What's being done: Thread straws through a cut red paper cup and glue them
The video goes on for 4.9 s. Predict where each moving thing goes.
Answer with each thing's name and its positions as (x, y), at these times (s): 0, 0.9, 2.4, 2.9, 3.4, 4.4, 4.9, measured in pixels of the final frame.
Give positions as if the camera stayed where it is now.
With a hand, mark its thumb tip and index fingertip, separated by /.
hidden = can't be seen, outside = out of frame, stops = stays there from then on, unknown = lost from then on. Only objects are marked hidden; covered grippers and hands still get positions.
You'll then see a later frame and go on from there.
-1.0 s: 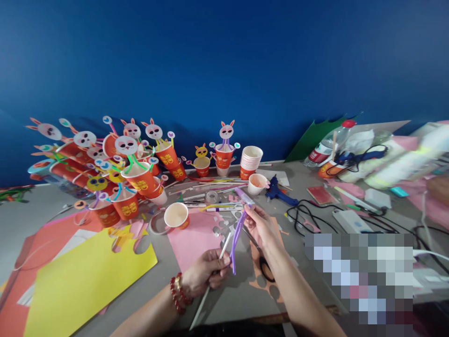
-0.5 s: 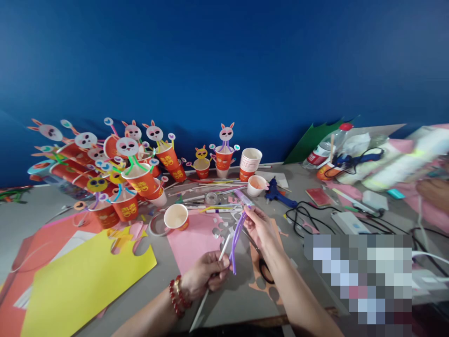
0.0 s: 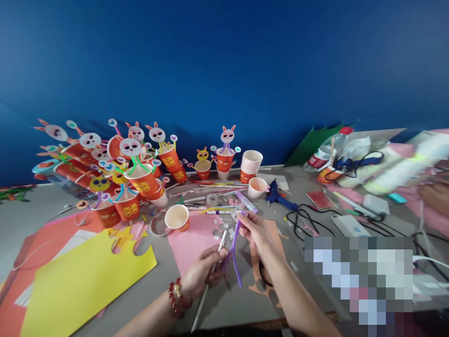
bunch of purple and white straws: (231, 254) (219, 268) (212, 267) (210, 267) (212, 270) (214, 265) (215, 266)
left hand: (225, 250)/(227, 258) (227, 251)/(230, 254) (220, 243)/(223, 252) (218, 243)/(222, 251) (222, 249)/(228, 253) (219, 243)/(221, 267) (220, 245)/(228, 256)
right hand: (238, 215)/(243, 222) (223, 227)/(224, 232) (216, 235)/(221, 225) (215, 236)/(216, 243) (220, 232)/(222, 236) (218, 235)/(218, 240) (216, 238)/(217, 241)

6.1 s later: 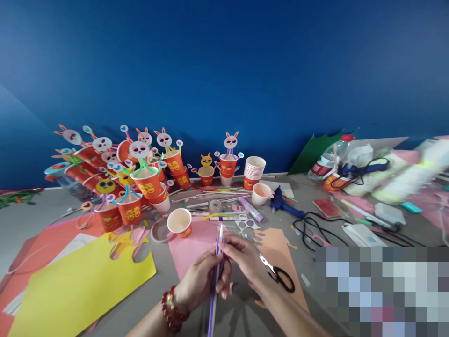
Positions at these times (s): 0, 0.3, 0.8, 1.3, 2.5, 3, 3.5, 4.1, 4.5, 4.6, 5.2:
bunch of purple and white straws: (215, 278) (216, 279) (220, 280) (221, 280) (217, 275) (210, 270) (207, 270) (205, 272) (195, 271) (196, 277) (210, 276)
roll of clear tape: (215, 206) (215, 206) (215, 206) (215, 206) (215, 206) (215, 206) (215, 205) (239, 254) (235, 267) (238, 270) (238, 269)
left hand: (222, 251)/(228, 261) (222, 251)/(230, 255) (226, 253)/(233, 258) (228, 252)/(233, 261) (224, 253)/(228, 268) (214, 244)/(221, 257) (212, 244)/(219, 258) (207, 248)/(220, 249) (203, 249)/(213, 256) (207, 251)/(215, 260) (226, 273)/(224, 271)
right hand: (219, 241)/(220, 251) (218, 242)/(219, 254) (218, 245)/(220, 253) (218, 243)/(224, 255) (215, 244)/(219, 256) (220, 222)/(218, 223) (217, 209)/(214, 208) (248, 266)/(242, 257) (249, 285)/(243, 274) (250, 285)/(244, 277) (251, 281)/(243, 280)

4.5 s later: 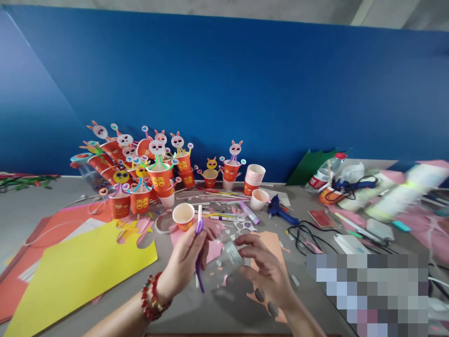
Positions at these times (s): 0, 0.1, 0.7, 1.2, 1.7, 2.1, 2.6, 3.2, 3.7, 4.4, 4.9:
bunch of purple and white straws: (199, 250) (198, 256) (210, 257) (209, 260) (210, 265) (211, 268) (212, 275) (204, 264) (206, 261) (193, 267) (193, 263)
roll of clear tape: (232, 253) (235, 256) (235, 254) (234, 253) (231, 255) (230, 254) (228, 258) (227, 261) (226, 260) (227, 263) (230, 267)
left hand: (207, 232)/(214, 241) (209, 235)/(215, 245) (224, 256)/(223, 255) (222, 258)/(223, 255) (221, 265)/(225, 259) (223, 265)/(226, 268) (219, 270)/(220, 264) (216, 259)/(217, 261) (215, 260)/(212, 269) (210, 249)/(210, 257) (209, 255)/(209, 254)
right hand: (243, 267)/(239, 258) (244, 268)/(240, 261) (245, 266)/(239, 263) (243, 267)/(237, 264) (240, 268)/(234, 263) (238, 269)/(233, 265) (237, 274)/(230, 269) (234, 273)/(228, 270) (232, 269)/(230, 266) (230, 272)/(234, 274) (224, 267)/(232, 270)

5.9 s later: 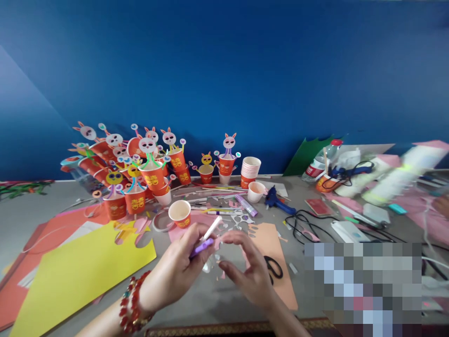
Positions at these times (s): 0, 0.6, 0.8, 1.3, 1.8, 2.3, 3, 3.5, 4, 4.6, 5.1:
bunch of purple and white straws: (198, 251) (193, 247) (189, 255) (196, 263) (204, 266) (207, 268) (213, 269) (210, 267) (206, 263) stops
roll of clear tape: (217, 263) (225, 270) (230, 268) (239, 269) (238, 270) (239, 265) hidden hidden hidden hidden hidden
left hand: (211, 247)/(214, 243) (210, 240)/(212, 238) (206, 233)/(214, 242) (207, 236)/(221, 248) (215, 237)/(221, 248) (217, 238)/(218, 257) (221, 248)/(225, 261) (218, 247)/(222, 263) (213, 242)/(219, 259) (212, 241)/(219, 258) (212, 239)/(216, 256)
right hand: (222, 260)/(225, 243) (223, 251)/(225, 252) (227, 247)/(230, 251) (239, 252)/(242, 259) (236, 249)/(238, 254) (233, 245)/(236, 248) (224, 240)/(228, 243) (219, 241)/(224, 243) (214, 239)/(220, 242) (212, 239)/(219, 241) (210, 236)/(216, 241)

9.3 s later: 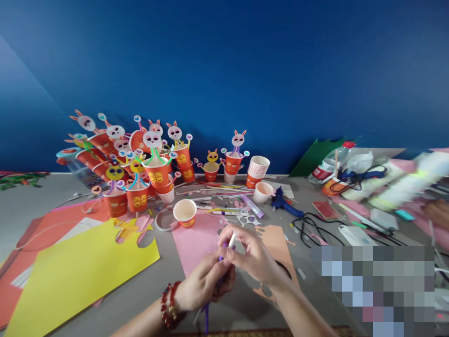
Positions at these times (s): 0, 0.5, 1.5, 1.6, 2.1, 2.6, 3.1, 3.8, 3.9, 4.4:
roll of clear tape: hidden hidden hidden hidden (233, 251) (234, 255) (236, 264) (245, 271) (244, 268) (239, 266)
left hand: (229, 256)/(231, 278) (233, 264)/(231, 291) (229, 258)/(231, 279) (228, 258)/(230, 279) (228, 256)/(229, 277) (228, 255)/(229, 276) (229, 260)/(228, 282) (226, 259)/(226, 283) (227, 260)/(226, 285) (226, 258)/(224, 280)
right hand: (221, 247)/(224, 249) (226, 261)/(220, 253) (222, 251)/(229, 253) (222, 253)/(227, 250) (241, 255)/(237, 240) (238, 257)/(236, 260) (259, 268)/(260, 267) (250, 283)/(245, 270) (248, 280)/(248, 270) (247, 282)/(245, 266)

